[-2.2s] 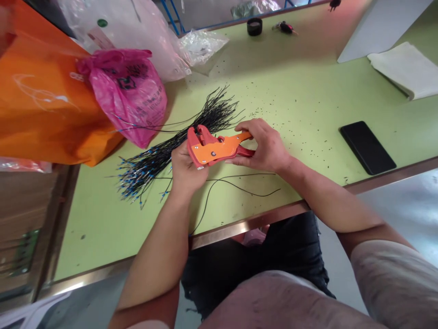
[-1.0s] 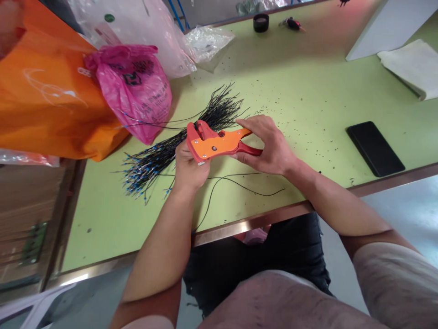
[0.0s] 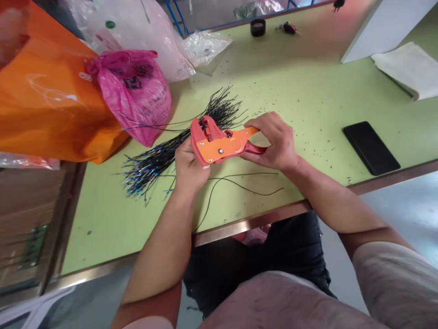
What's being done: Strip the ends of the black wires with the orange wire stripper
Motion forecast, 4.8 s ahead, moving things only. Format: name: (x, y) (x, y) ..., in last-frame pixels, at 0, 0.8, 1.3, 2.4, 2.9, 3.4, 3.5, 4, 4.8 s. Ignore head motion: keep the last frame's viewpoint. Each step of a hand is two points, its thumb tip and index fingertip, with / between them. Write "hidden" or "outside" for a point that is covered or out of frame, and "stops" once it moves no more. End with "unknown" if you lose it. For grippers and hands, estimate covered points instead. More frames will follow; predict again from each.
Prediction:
orange wire stripper: (224, 144) (221, 146) (221, 148) (221, 149) (219, 152) (220, 152) (219, 151) (256, 93) (258, 95)
small bunch of black wires: (203, 125) (200, 131) (198, 134) (200, 131) (197, 136) (197, 136) (197, 134) (231, 165) (223, 182)
right hand: (232, 158)/(238, 131) (229, 159)/(235, 129) (229, 160)/(234, 130) (228, 162)/(236, 135) (228, 164)/(233, 135) (227, 164)/(234, 137) (227, 164)/(237, 141) (249, 122)/(259, 119) (255, 117)/(263, 112)

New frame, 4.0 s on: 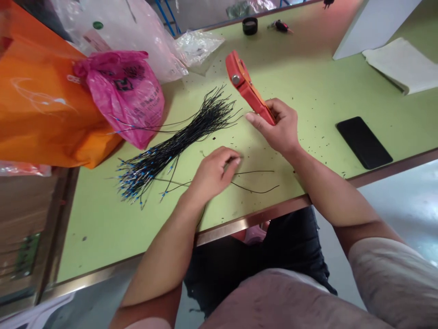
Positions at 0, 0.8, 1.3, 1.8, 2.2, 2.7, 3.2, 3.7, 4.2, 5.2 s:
orange wire stripper: (249, 90) (251, 93) (252, 90) (236, 112) (259, 81) (272, 77) (268, 81) (262, 84) (257, 88) (235, 109)
small bunch of black wires: (227, 164) (222, 181) stops
small bunch of black wires: hidden hidden (199, 119) (126, 92) (227, 146) (213, 147) (197, 139) (211, 149) (215, 147) (226, 146)
left hand: (240, 160)/(239, 162) (214, 141)/(212, 137) (202, 117)/(201, 119) (106, 87)/(115, 85) (229, 146)/(230, 145) (214, 154)/(213, 152) (200, 142)/(200, 140) (210, 153)/(211, 151) (220, 148)/(220, 140) (231, 148)/(230, 148)
right hand: (243, 120)/(253, 116) (249, 115)/(258, 110) (249, 111)/(258, 106) (235, 129)/(248, 128) (253, 97)/(259, 116) (264, 82)/(264, 107) (257, 89)/(260, 111) (255, 92)/(257, 114) (251, 97)/(255, 117) (237, 129)/(243, 136)

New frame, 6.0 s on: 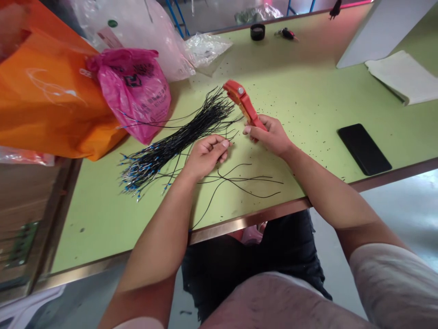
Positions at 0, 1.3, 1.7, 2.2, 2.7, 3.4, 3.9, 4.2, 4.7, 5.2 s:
orange wire stripper: (245, 104) (235, 112) (254, 94) (224, 137) (221, 144) (219, 152) (221, 148) (219, 149) (217, 152) (215, 156)
small bunch of black wires: (224, 143) (234, 153) (220, 146) (212, 155) (204, 131) (198, 139) (199, 131) (198, 136) (195, 136) (195, 143)
left hand: (233, 141)/(229, 148) (244, 157)/(240, 159) (228, 130)/(225, 144) (226, 136)/(211, 148) (222, 144)/(213, 146) (212, 144)/(212, 142) (213, 144)/(211, 139) (216, 149)/(210, 139) (210, 144)/(210, 138) (214, 140)/(209, 143)
right hand: (239, 129)/(246, 128) (238, 138)/(242, 136) (242, 119)/(249, 116) (236, 145)/(234, 131) (238, 142)/(232, 126) (234, 146)/(232, 133) (234, 144)/(236, 132) (234, 146)/(233, 130) (225, 158)/(231, 131) (224, 167)/(232, 138)

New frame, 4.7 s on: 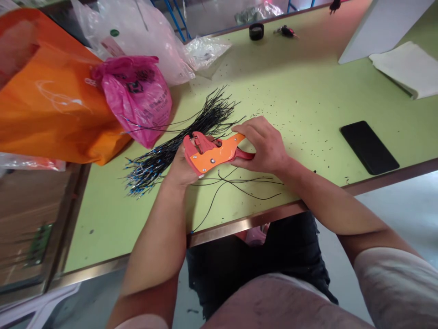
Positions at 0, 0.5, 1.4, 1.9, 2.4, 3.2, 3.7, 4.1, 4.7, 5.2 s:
orange wire stripper: (216, 154) (214, 159) (217, 153) (216, 153) (244, 104) (221, 144) (220, 145) (217, 141) (218, 146) (218, 145)
small bunch of black wires: (194, 140) (194, 147) (194, 139) (196, 138) (207, 148) (200, 128) (198, 128) (201, 123) (197, 130) (198, 129)
left hand: (209, 147)/(209, 141) (212, 143)/(208, 146) (212, 151)/(208, 145) (216, 161)/(207, 149) (210, 135)/(212, 143) (218, 144)/(212, 145) (219, 143)/(213, 146) (227, 148)/(208, 152) (226, 157)/(212, 152) (226, 154)/(214, 150)
right hand: (225, 161)/(230, 133) (224, 169)/(231, 140) (225, 164)/(230, 135) (225, 160)/(238, 146) (240, 133)/(246, 121) (226, 157)/(232, 132) (225, 156)/(232, 133) (224, 151)/(238, 140) (224, 159)/(230, 132) (223, 159)/(231, 133)

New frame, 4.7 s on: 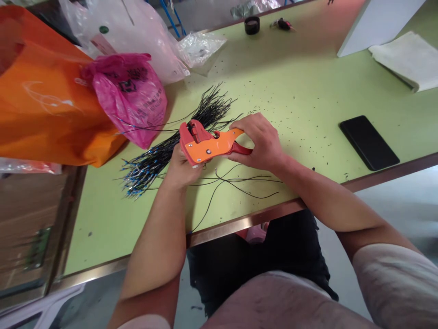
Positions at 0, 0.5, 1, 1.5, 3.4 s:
orange wire stripper: (214, 145) (214, 144) (214, 137) (216, 137) (213, 146)
small bunch of black wires: (191, 129) (191, 127) (197, 119) (201, 157) (192, 129)
left hand: (222, 156)/(208, 151) (221, 153)/(209, 149) (223, 144)/(206, 153) (221, 144)/(204, 153) (213, 153)/(205, 152)
right hand: (220, 158)/(226, 131) (220, 158)/(227, 131) (219, 151)/(236, 142) (219, 153)/(228, 132) (219, 161)/(227, 133)

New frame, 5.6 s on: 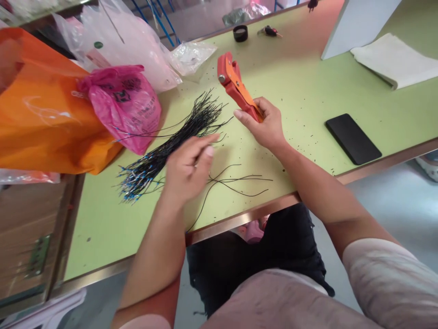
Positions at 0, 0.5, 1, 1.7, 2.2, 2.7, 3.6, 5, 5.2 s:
orange wire stripper: (238, 90) (236, 94) (228, 105) (238, 95) (238, 90) (255, 78) (249, 96) (227, 126) (228, 126)
large bundle of black wires: (172, 144) (172, 144) (172, 144) (176, 143) (183, 178) (177, 175) stops
small bunch of black wires: (200, 157) (212, 172) (202, 174) hidden hidden hidden hidden hidden hidden
small bunch of black wires: hidden hidden hidden hidden hidden (237, 139) (228, 120) stops
left hand: (222, 155)/(227, 142) (217, 174)/(221, 164) (189, 174)/(198, 163) (202, 143)/(186, 131) (199, 180)/(200, 167) (243, 145)/(234, 141) (228, 119)/(231, 126) (230, 125)/(228, 128) (230, 128)/(228, 126)
right hand: (234, 113)/(247, 114) (231, 114)/(244, 113) (222, 125)/(239, 120) (232, 112)/(244, 114) (233, 107)/(244, 112) (247, 93)/(256, 103) (241, 117)/(253, 119) (242, 130)/(237, 120) (244, 127)/(236, 116)

